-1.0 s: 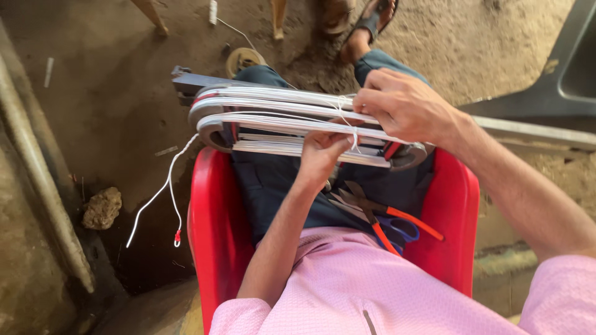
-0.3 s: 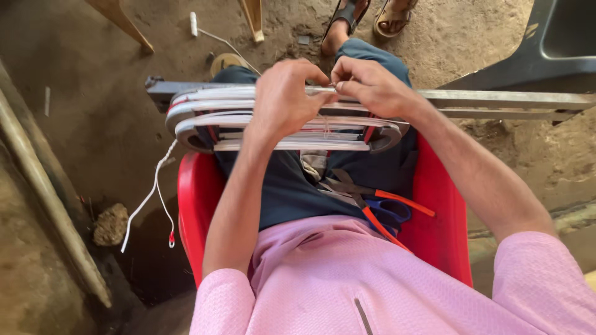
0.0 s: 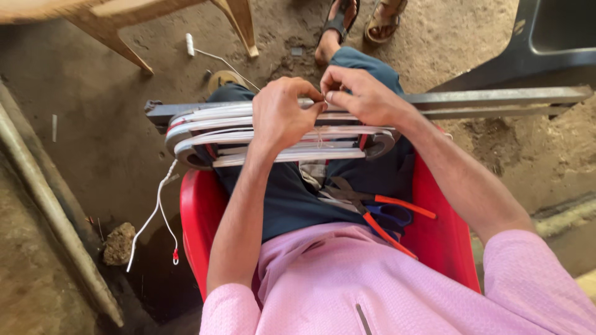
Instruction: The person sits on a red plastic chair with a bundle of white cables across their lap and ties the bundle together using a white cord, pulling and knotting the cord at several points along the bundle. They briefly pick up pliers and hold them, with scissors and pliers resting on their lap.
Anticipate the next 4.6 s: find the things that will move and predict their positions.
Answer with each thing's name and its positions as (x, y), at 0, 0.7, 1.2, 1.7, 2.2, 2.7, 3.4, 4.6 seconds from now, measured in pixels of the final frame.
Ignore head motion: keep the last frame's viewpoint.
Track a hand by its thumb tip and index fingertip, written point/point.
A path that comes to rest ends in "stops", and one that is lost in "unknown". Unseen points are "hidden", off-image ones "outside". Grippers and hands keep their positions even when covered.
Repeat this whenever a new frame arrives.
thin white cord: (323, 100) (310, 90) (309, 81) (314, 94) (326, 94) (320, 97) (303, 99) (311, 104)
left hand: (325, 107)/(318, 98) (295, 80)/(292, 80) (301, 87)/(299, 81) (309, 108)/(306, 101) (319, 102)/(311, 91) (313, 94)/(304, 91) (280, 68)/(277, 74) (293, 78)/(291, 84)
right hand: (329, 98)/(329, 95) (340, 103)/(353, 105) (313, 92)/(314, 93) (322, 95)/(325, 86) (335, 88)/(335, 89) (329, 92)/(333, 93) (327, 104)/(325, 96) (345, 109)/(331, 110)

